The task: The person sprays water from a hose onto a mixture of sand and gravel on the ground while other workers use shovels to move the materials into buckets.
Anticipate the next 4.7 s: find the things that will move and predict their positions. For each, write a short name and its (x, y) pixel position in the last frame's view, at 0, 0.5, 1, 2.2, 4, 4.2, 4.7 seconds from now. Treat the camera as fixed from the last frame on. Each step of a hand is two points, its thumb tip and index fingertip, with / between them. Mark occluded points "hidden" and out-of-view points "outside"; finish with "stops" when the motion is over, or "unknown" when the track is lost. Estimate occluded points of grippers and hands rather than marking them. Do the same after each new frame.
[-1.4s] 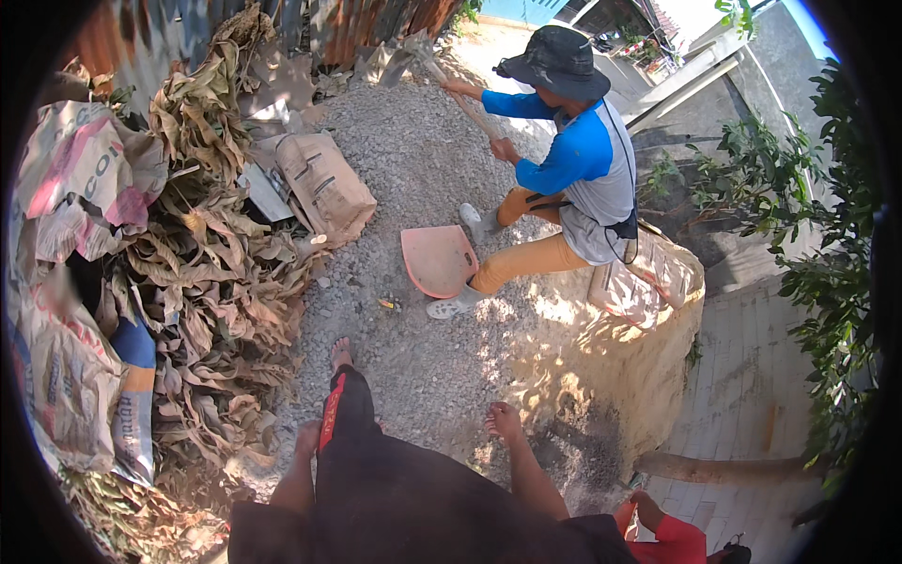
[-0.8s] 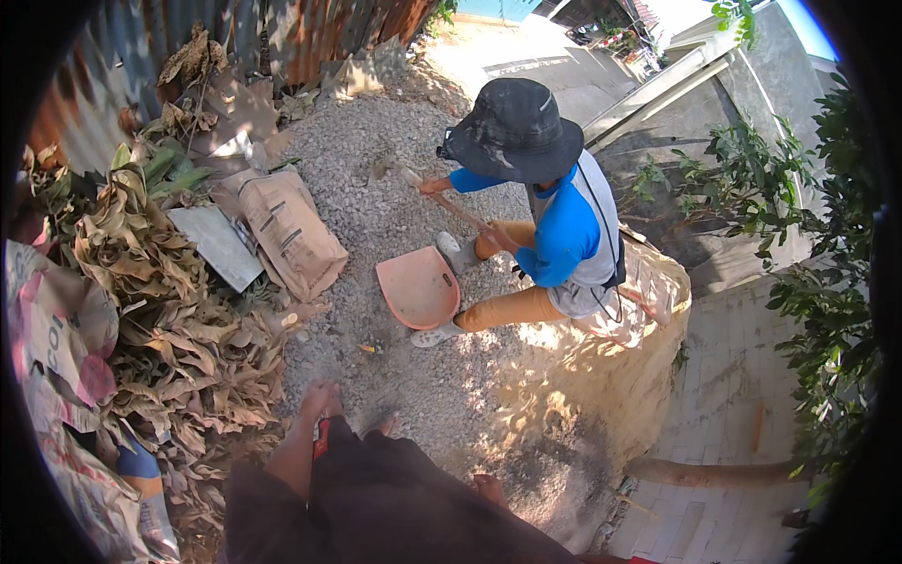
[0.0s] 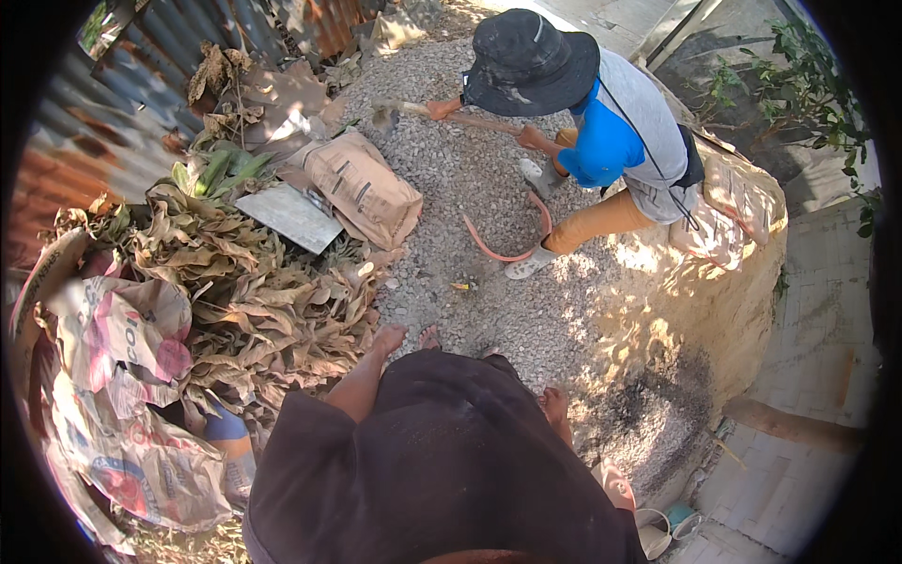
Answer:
left hand: (406, 328)/(406, 336) (400, 332)/(395, 343) (408, 333)/(406, 340) (409, 328)/(405, 338) (490, 235)/(478, 236) (489, 209)/(477, 204) (520, 223)/(512, 225)
right hand: (546, 389)/(543, 388) (538, 385)/(536, 383) (533, 399)/(530, 398) (536, 388)/(534, 386) (595, 265)/(594, 258) (600, 276)/(597, 276) (587, 243)/(583, 245)

